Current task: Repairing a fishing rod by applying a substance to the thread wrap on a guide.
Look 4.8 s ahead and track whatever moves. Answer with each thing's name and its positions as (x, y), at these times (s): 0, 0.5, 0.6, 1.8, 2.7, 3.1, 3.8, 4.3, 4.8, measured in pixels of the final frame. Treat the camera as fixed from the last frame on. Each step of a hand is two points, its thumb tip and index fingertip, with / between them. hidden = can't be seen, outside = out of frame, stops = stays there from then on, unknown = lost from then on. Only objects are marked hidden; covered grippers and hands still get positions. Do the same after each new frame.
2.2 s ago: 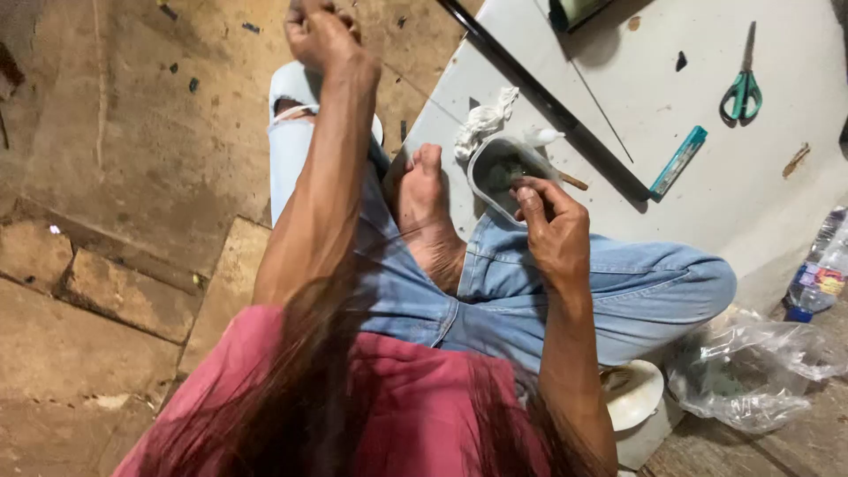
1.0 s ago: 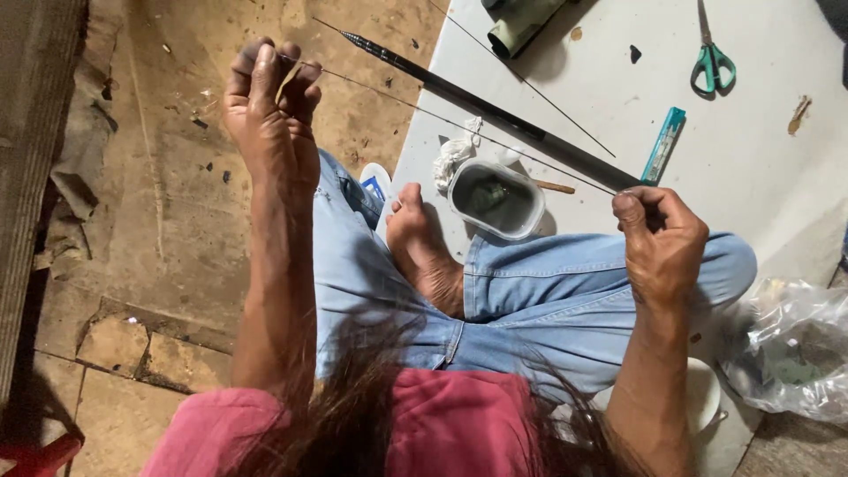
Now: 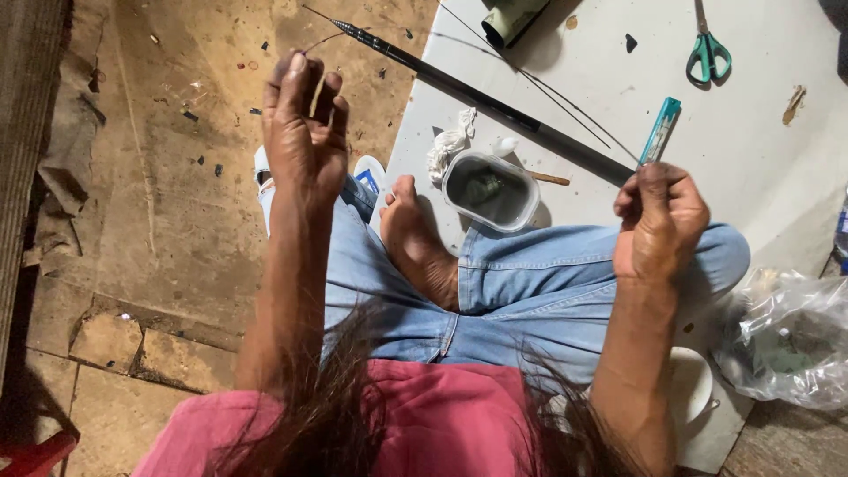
thin flexible rod tip section: (474, 48) (441, 67) (450, 60) (565, 8) outside (577, 2) (569, 11) (597, 4) outside
left hand: (294, 64)/(289, 58) (192, 5)/(191, 7) (192, 4)/(193, 9) (281, 51)/(278, 37) (283, 46)/(288, 45) (310, 57)/(325, 56) (315, 60)/(326, 59) (336, 71)/(349, 64) (336, 90)/(346, 85)
right hand: (650, 166)/(648, 175) (644, 138)/(648, 138) (665, 126)/(671, 132) (728, 116)/(736, 121) (634, 132)/(639, 140) (603, 139)/(605, 136) (596, 137)/(597, 140) (631, 103)/(618, 111) (678, 81)/(664, 94)

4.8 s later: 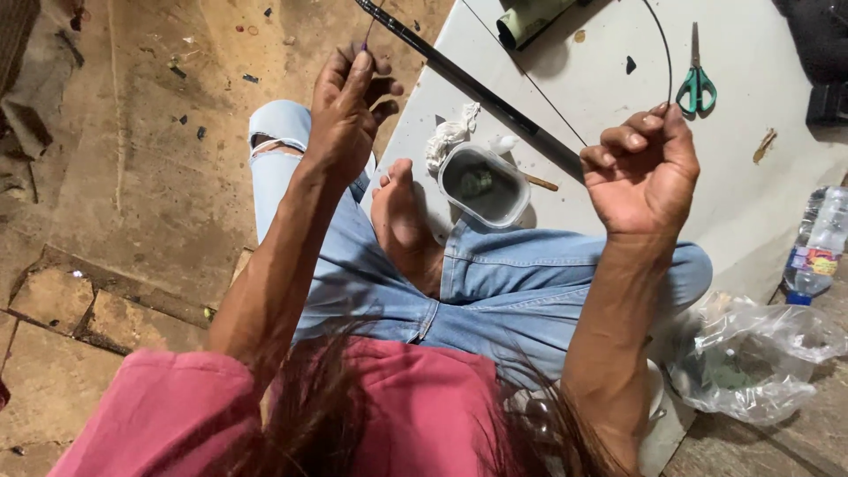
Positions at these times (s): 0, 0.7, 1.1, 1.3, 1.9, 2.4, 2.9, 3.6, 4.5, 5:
thin flexible rod tip section: (653, 16) (553, 8) (560, 25) (565, 23) (563, 20) (565, 31) (559, 48) (544, 19) (559, 23) (563, 27)
left hand: (358, 57)/(368, 55) (363, 76)/(365, 79) (371, 84)/(375, 89) (398, 112)/(400, 112) (396, 112)/(398, 111) (397, 118)/(398, 119) (395, 123)/(396, 125) (416, 131)/(419, 133) (415, 121)/(415, 124) (402, 115)/(404, 117)
right hand: (681, 108)/(667, 117) (728, 105)/(721, 104) (731, 113)/(720, 110) (758, 104)/(746, 106) (765, 95)/(754, 104) (768, 91)/(751, 97) (759, 92)/(743, 92) (743, 95)/(726, 94) (766, 96)/(749, 94) (765, 97)/(749, 97)

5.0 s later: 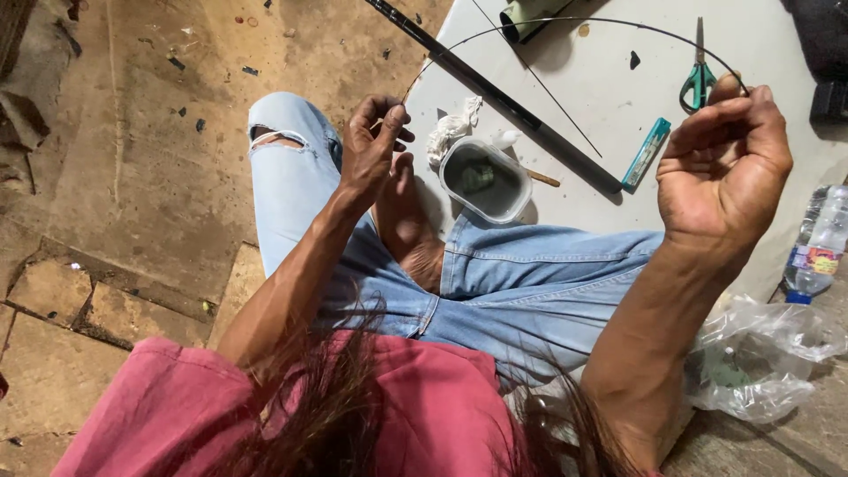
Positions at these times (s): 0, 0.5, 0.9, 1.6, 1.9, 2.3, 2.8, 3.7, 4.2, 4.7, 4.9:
thin flexible rod tip section: (563, 19) (561, 16) (555, 20) (558, 36) (559, 49) (519, 77) (388, 125) (430, 78) (418, 84) (420, 79) (426, 80)
left hand: (401, 109)/(403, 111) (397, 107)/(399, 112) (390, 106)/(391, 110) (391, 108)/(392, 112) (381, 105)/(383, 108) (291, 61)/(299, 53) (463, 155)/(475, 139) (433, 147)/(447, 146) (419, 140)/(436, 138) (420, 129)/(436, 127) (425, 134)/(438, 132)
right hand: (768, 88)/(752, 89) (768, 98)/(754, 109) (765, 96)/(747, 97) (768, 97)/(757, 98) (771, 108)/(739, 116) (734, 130)/(718, 133) (611, 174)/(603, 177) (488, 165)/(491, 152) (469, 166)/(474, 155) (466, 166)/(483, 147) (468, 162)/(477, 149)

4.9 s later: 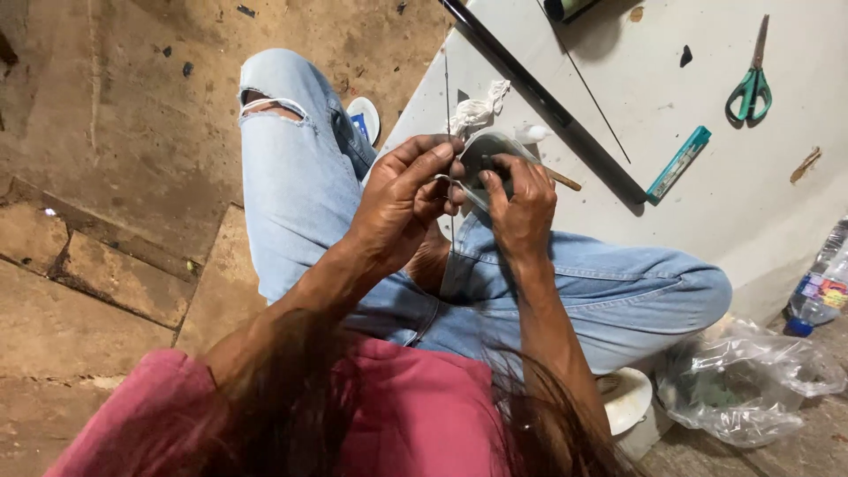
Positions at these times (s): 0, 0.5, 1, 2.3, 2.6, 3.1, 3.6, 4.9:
thin flexible rod tip section: (447, 86) (506, 66) (564, 105) hidden hidden (615, 126) (612, 130) (603, 128)
small dark sandpaper piece: (493, 172) (491, 169) (495, 173) hidden (495, 165) (479, 178) (477, 179) (466, 180)
left hand: (439, 149)/(454, 145) (462, 165)/(469, 160) (489, 189)/(489, 186) (485, 173)/(467, 173) (478, 181)/(473, 178) (477, 192)/(476, 182) stops
right hand: (483, 173)/(496, 159) (502, 163)/(506, 155) (511, 169)/(510, 160) (520, 171)/(512, 180) (523, 160)/(515, 166) (513, 176)/(503, 169) (519, 182)/(506, 171) (503, 181)/(493, 178)

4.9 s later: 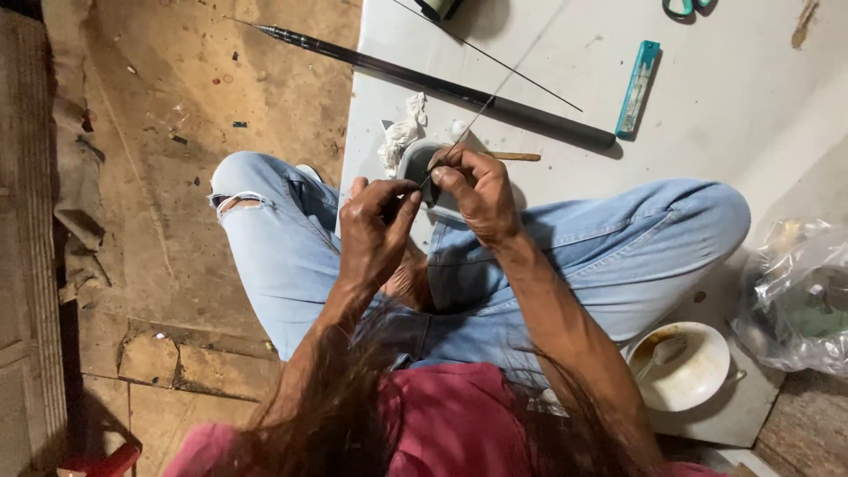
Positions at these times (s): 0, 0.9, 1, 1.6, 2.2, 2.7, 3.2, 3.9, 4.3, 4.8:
thin flexible rod tip section: (506, 80) (498, 88) (479, 113) (499, 91) (503, 94) (498, 95) (492, 91) (489, 99) (499, 100) (501, 102)
small dark sandpaper piece: (432, 183) (430, 183) (440, 172) (452, 162) (457, 155) (455, 151) (444, 158) (462, 135) (470, 135) (472, 134)
left hand: (417, 196)/(413, 188) (410, 198)/(407, 185) (413, 197)/(408, 184) (405, 201)/(405, 193) (408, 212)/(405, 203) (407, 215)/(408, 208) (403, 213)/(403, 205) (398, 221)/(397, 214) (393, 225)/(390, 213) (393, 224)/(390, 211)
right hand: (438, 173)/(434, 173) (432, 174)/(435, 170) (446, 162)/(439, 161) (460, 152)/(455, 146) (471, 144)/(464, 137) (471, 140)/(471, 132) (463, 148)/(458, 142) (475, 127)/(470, 125) (486, 123)/(485, 120) (491, 125)/(492, 121)

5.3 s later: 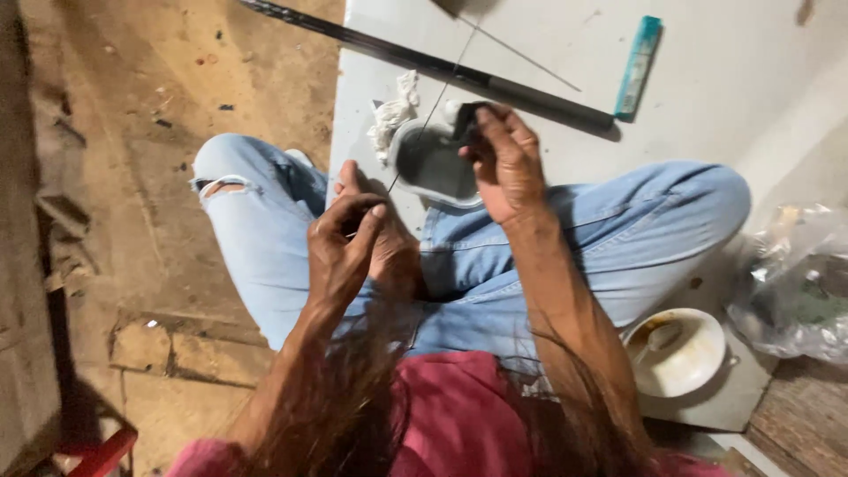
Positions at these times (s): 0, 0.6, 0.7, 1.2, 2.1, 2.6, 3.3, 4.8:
thin flexible rod tip section: (444, 90) (449, 66) (455, 66) (480, 73) (479, 80) (478, 73) (471, 81) (482, 85)
small dark sandpaper piece: (465, 122) (423, 171) (425, 168) (442, 156) (438, 155) (424, 172) (425, 175) (436, 164)
left hand: (379, 210)/(380, 203) (414, 182)/(418, 182) (419, 182)/(424, 185) (423, 189)/(423, 184) (418, 190)/(415, 181) (414, 184)/(409, 174) (412, 193)/(408, 182) (408, 191)/(399, 181)
right hand: (486, 118)/(484, 108) (429, 162)/(424, 157) (432, 158)/(427, 155) (452, 142)/(448, 141) (450, 144)/(453, 137) (434, 162)/(435, 154) (431, 159)/(426, 158) (443, 147)/(437, 143)

